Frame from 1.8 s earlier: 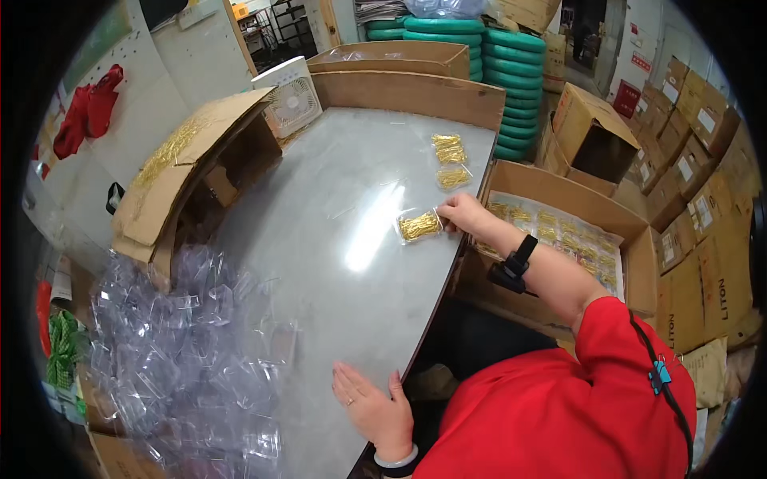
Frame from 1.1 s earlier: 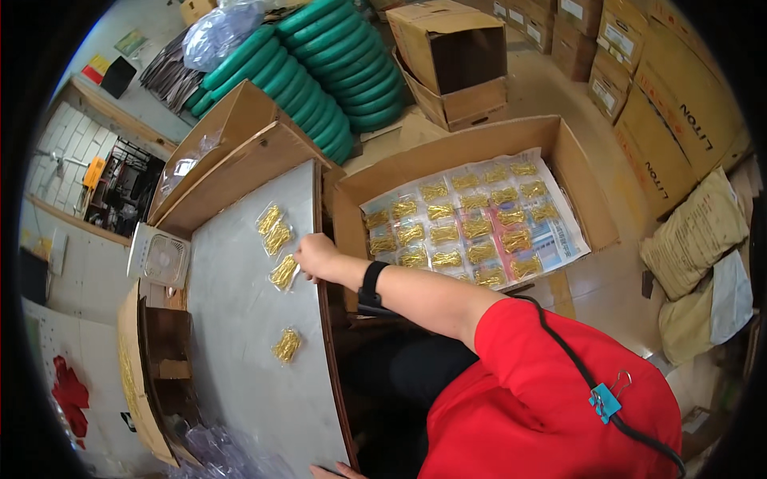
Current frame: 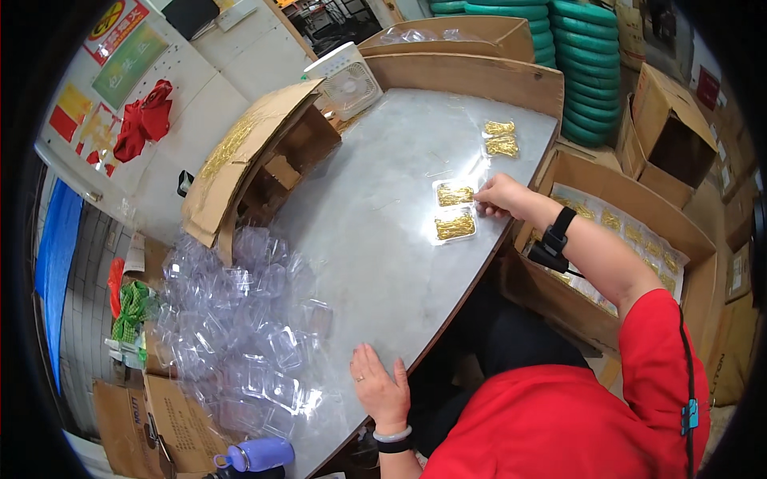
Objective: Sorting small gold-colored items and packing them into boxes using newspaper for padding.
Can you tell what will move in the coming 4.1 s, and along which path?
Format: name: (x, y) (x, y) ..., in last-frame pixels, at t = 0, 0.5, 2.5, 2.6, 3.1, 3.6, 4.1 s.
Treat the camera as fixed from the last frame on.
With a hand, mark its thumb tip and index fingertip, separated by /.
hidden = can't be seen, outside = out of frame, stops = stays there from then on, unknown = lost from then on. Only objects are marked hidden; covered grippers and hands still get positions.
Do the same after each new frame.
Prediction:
clear pack of gold clips: (454, 226) (449, 232) (655, 350) (655, 351) (655, 348) (657, 346) (656, 338)
clear pack of gold clips: (455, 194) (446, 192) (661, 325) (661, 325) (661, 325) (663, 322) (665, 313)
right hand: (474, 197)/(478, 205) (460, 203)/(468, 210) (667, 341)/(669, 344) (667, 342)/(669, 344) (667, 341)/(669, 344) (669, 337)/(671, 340) (670, 331)/(671, 334)

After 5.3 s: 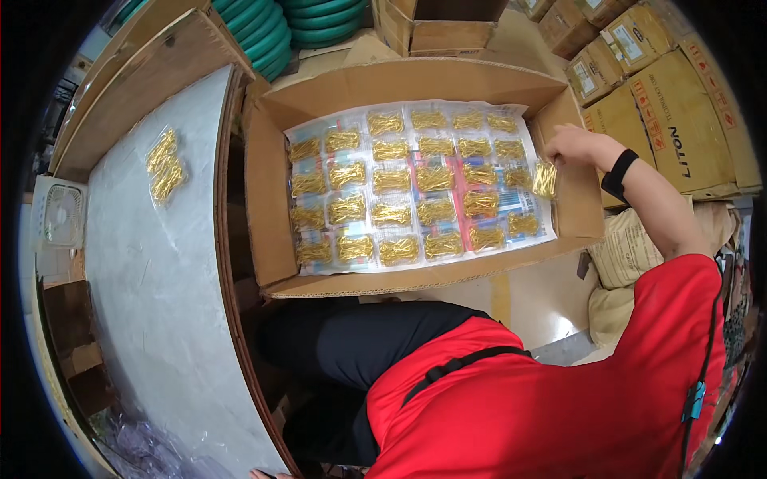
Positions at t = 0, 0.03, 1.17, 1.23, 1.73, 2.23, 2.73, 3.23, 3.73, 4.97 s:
clear pack of gold clips: (545, 180) (547, 182) (548, 204) stops
clear pack of gold clips: (167, 180) (167, 180) (167, 180) (167, 180) (167, 180) (180, 208) (474, 126) (545, 157) (543, 174) (541, 167)
right hand: (562, 161)/(562, 162) (563, 163)/(563, 164) (554, 176)/(550, 172) (545, 170)/(542, 166) (221, 129)/(229, 136) (199, 165)/(209, 172) (476, 99)/(485, 100) (543, 136)/(539, 135) (537, 153)/(535, 153) (537, 148)/(535, 147)

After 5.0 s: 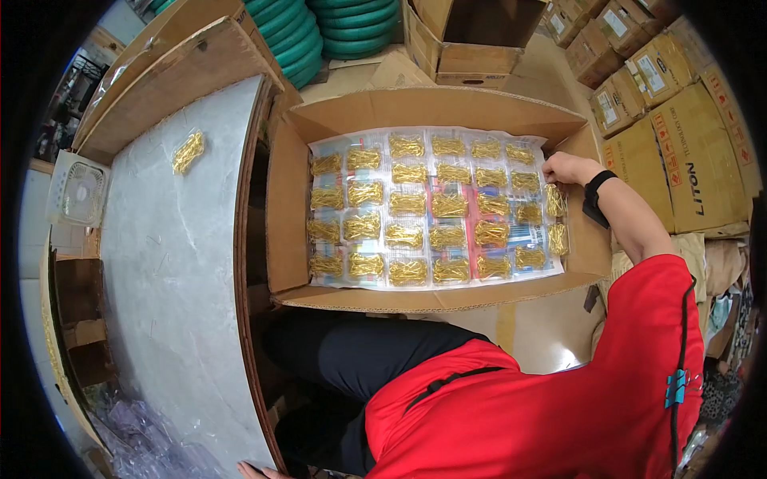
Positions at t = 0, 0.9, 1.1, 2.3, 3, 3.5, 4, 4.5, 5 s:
right hand: (553, 180)/(551, 180) (543, 191)/(549, 177) (547, 192)/(551, 178) (536, 179)/(535, 172) (537, 170)/(536, 160) (561, 192)/(562, 184) (550, 192)/(555, 179) (549, 188)/(552, 179) (394, 132)/(396, 128)

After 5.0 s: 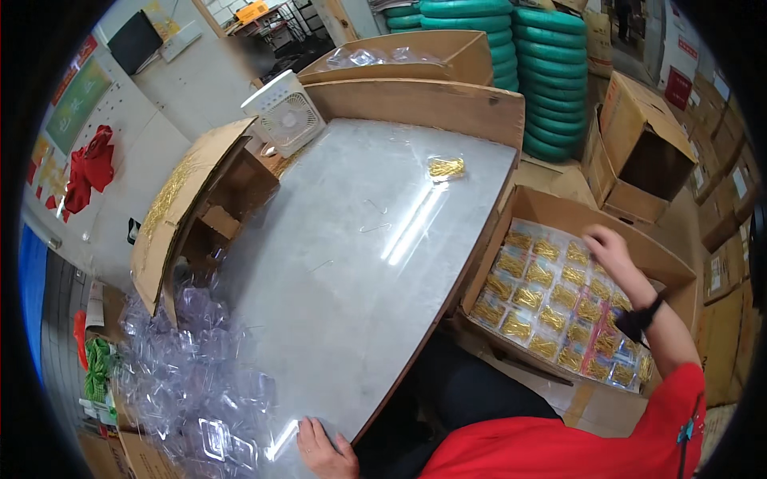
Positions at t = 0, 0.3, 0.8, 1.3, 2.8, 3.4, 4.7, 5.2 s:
clear pack of gold clips: (446, 168) (447, 169) (489, 192) (679, 299) (661, 308) (659, 306) hidden hidden
left hand: (337, 436)/(315, 423) (342, 436)/(323, 427) (341, 434)/(313, 418) (339, 433)/(316, 420) (347, 432)/(329, 418) (317, 440)/(298, 432) outside outside
right hand: (584, 240)/(584, 238) (466, 159)/(471, 160) (513, 190)/(511, 190) (686, 304)/(685, 303) (670, 317)/(669, 319) (663, 316)/(662, 318) (660, 281)/(660, 279) unknown

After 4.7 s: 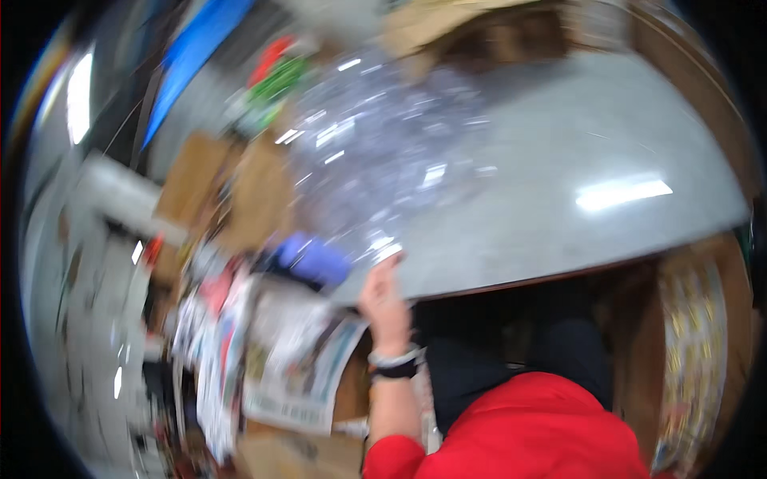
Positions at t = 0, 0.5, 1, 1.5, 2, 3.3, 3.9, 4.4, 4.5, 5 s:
newspaper sheet: (300, 357) (300, 357) (317, 363) (333, 378) (342, 378) (534, 335) (496, 284) (466, 268) (458, 261) (382, 289)
left hand: (389, 266)/(396, 255) (302, 360)/(301, 345) (300, 433)/(295, 432) (304, 452)/(304, 442) (242, 441)/(221, 436) (387, 407)/(390, 392) (425, 382)/(429, 373) (428, 348)/(432, 339) (419, 356)/(421, 348) (416, 332)/(412, 336)

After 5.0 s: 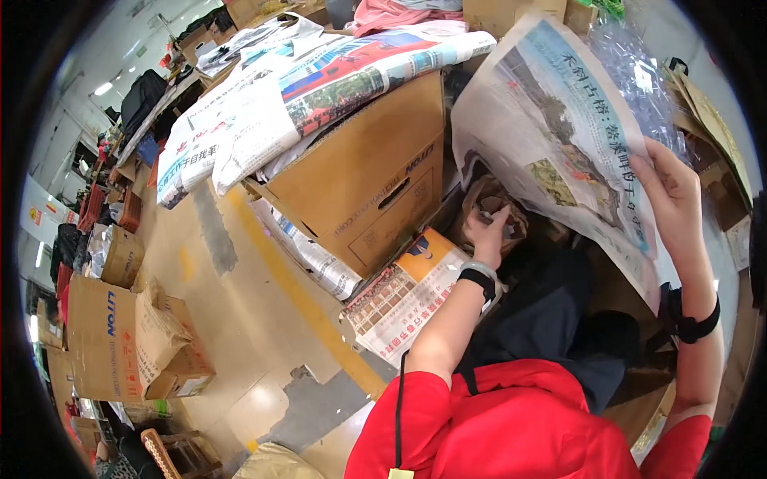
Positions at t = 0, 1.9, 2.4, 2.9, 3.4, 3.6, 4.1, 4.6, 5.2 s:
newspaper sheet: (557, 156) (635, 218) (639, 211) (636, 219) (632, 206) (641, 212) (665, 320) (609, 374) (601, 379)
left hand: (503, 209)/(481, 212) (581, 223)/(571, 214) (579, 195)/(575, 186) (486, 222)/(470, 204) (504, 175)/(505, 171) (541, 148)/(540, 146) (675, 215)/(673, 216) (639, 296)/(641, 291) (628, 302)/(632, 296)
right hand: (632, 163)/(625, 149) (724, 272)/(720, 264) (722, 273)/(719, 267) (724, 273)/(720, 266) (723, 309)/(722, 302) (720, 341)/(719, 336) outside (557, 476)/outside (544, 478)/(541, 478)

